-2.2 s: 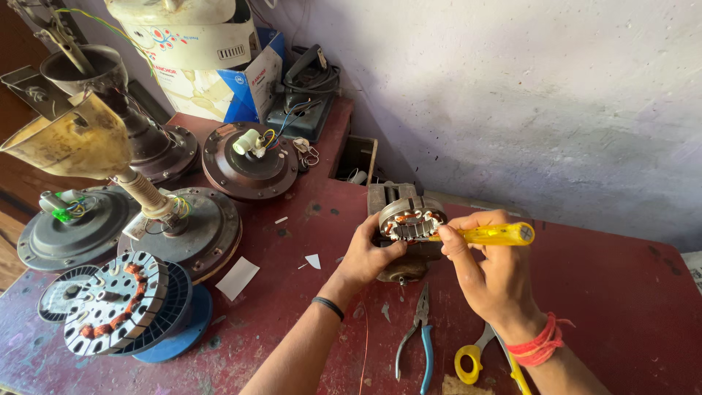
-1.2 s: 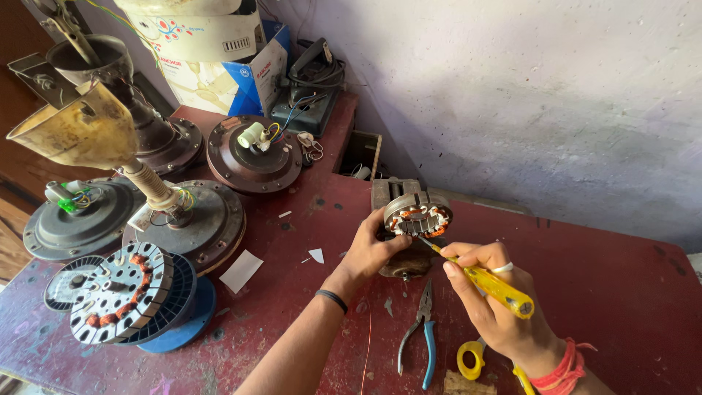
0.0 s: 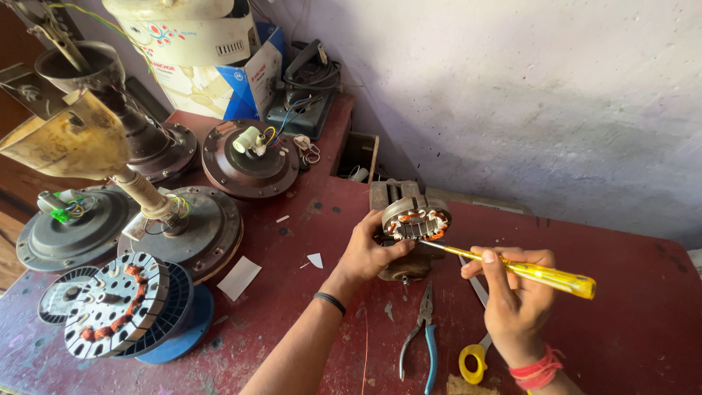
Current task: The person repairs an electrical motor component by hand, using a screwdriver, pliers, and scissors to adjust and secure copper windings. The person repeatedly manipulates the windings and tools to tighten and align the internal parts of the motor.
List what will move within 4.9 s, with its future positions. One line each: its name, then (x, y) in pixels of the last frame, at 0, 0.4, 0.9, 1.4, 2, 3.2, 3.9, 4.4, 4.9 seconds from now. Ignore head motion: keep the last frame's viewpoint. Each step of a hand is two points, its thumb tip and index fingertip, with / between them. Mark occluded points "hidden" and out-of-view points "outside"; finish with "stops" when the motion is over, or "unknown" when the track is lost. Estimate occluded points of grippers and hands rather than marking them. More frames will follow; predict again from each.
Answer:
yellow-handled screwdriver: (516, 267) (540, 273) (522, 287) stops
small motor stator with copper windings: (417, 219) (414, 219) (415, 219) (415, 220) (413, 213) (431, 217) (424, 203) (423, 213) (425, 210)
thin copper wire strand: (365, 340) (365, 340) (365, 340) (365, 340) (365, 340) (365, 340) (403, 306) (413, 297) (406, 297)
left hand: (413, 246)/(407, 216) (411, 244)/(403, 212) (412, 244)/(403, 210) (411, 242)/(405, 210) (412, 235)/(405, 212) (456, 212)/(445, 200) (429, 177)/(427, 170) (412, 190)/(416, 184) (415, 188)/(417, 179)
right hand: (490, 255)/(505, 256) (521, 266)/(535, 273) (473, 245)/(484, 208) (420, 242)/(420, 200) (420, 234)/(426, 207) (464, 324)/(467, 320) (421, 298)/(418, 297) (438, 271)/(439, 261) (404, 274)/(409, 297)

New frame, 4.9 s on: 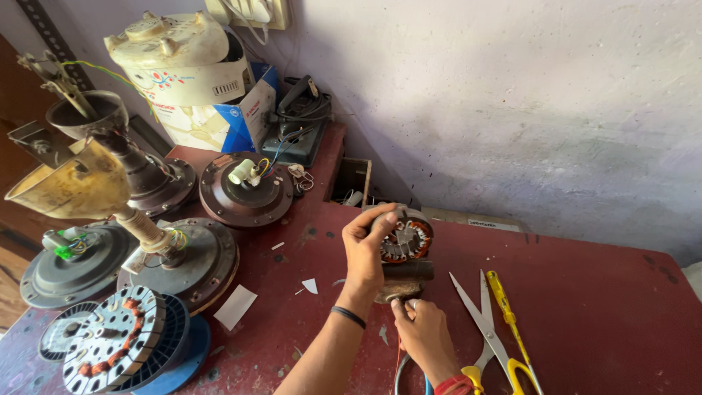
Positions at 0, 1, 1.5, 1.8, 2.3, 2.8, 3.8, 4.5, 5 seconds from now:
left hand: (393, 216)/(395, 207) (398, 208)/(404, 206) (386, 206)/(395, 215) (382, 210)/(394, 215) (379, 210)/(391, 215) (394, 210)/(400, 207) (381, 208)/(392, 203) (375, 219)/(398, 214) (376, 219)/(398, 213)

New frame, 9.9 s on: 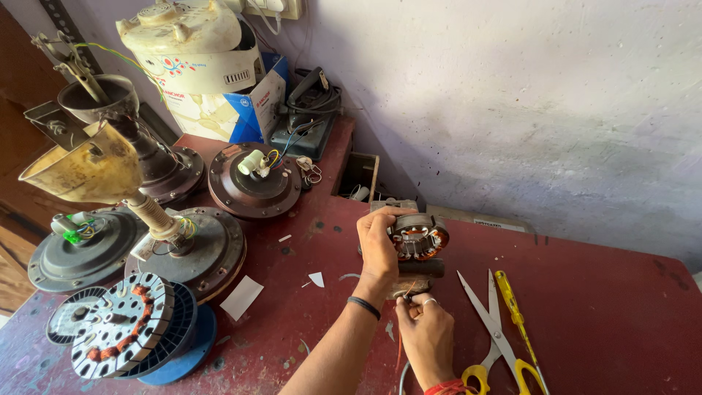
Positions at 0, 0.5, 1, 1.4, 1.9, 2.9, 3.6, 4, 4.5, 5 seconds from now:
yellow-handled screwdriver: (517, 318) (517, 318) (524, 294) (499, 269) (472, 276) (472, 283) (518, 319) (524, 317) stops
right hand: (399, 299)/(406, 306) (425, 300)/(423, 297) (521, 299)/(535, 256) (505, 269)/(553, 232) (478, 280)/(521, 248) (476, 278)/(517, 258) (491, 316)/(497, 305) (397, 302)/(407, 311) (409, 298)/(407, 319) (400, 298)/(406, 312)

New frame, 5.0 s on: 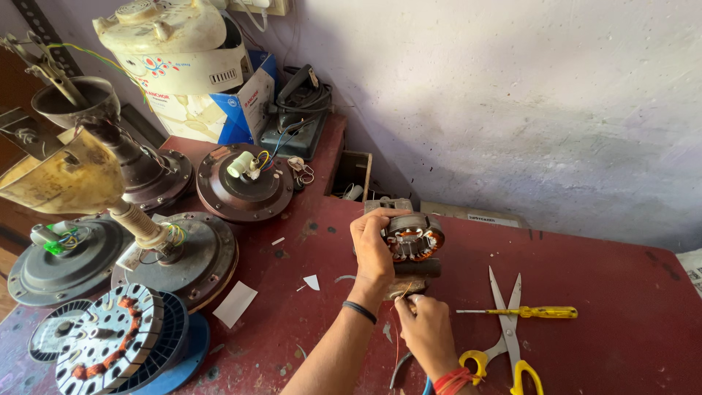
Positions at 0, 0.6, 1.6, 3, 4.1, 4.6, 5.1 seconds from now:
yellow-handled screwdriver: (522, 313) (513, 309) (455, 286) (510, 346) (491, 343) (491, 345) (436, 369)
left hand: (382, 219)/(408, 215) (381, 218)/(407, 214) (381, 218)/(407, 214) (382, 219)/(407, 215) (383, 221)/(408, 216) (391, 215)/(412, 216) (415, 214)/(426, 218)
right hand: (397, 298)/(403, 311) (509, 317)/(495, 289) (457, 285)/(463, 281) (512, 329)/(509, 324) (403, 315)/(409, 323) (485, 355)/(508, 346) (445, 376)/(425, 351)

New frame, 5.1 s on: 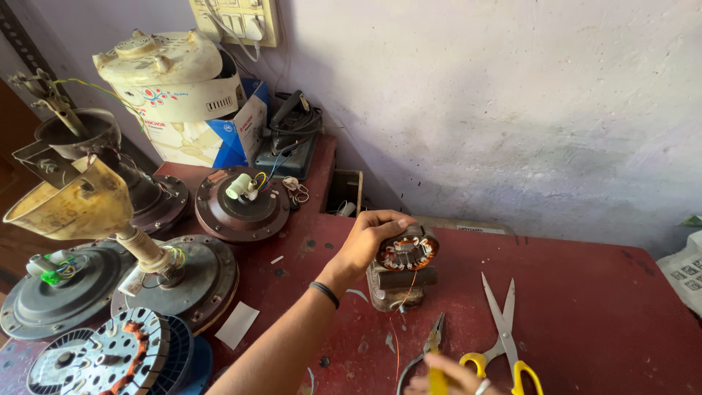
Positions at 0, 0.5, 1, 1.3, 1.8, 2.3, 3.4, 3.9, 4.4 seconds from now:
yellow-handled screwdriver: (437, 373) (396, 359) (391, 374) outside outside (364, 394) (358, 373) (355, 352) (335, 320)
thin copper wire strand: (395, 335) (395, 335) (388, 311) (377, 305) (377, 320) (383, 311) (359, 293) hidden hidden
left hand: (405, 222)/(415, 225) (392, 214)/(404, 220) (377, 311)/(382, 317) (372, 304)/(376, 314) (381, 320)/(379, 316) (379, 307)/(380, 309) (348, 299)/(340, 291) (363, 301)/(370, 261) (352, 301)/(361, 264)
right hand: (447, 380)/(426, 357) (389, 383)/(385, 367) outside/(398, 394) outside/(364, 391) outside/(346, 392) outside outside outside/(325, 378) (299, 336)/(308, 321)

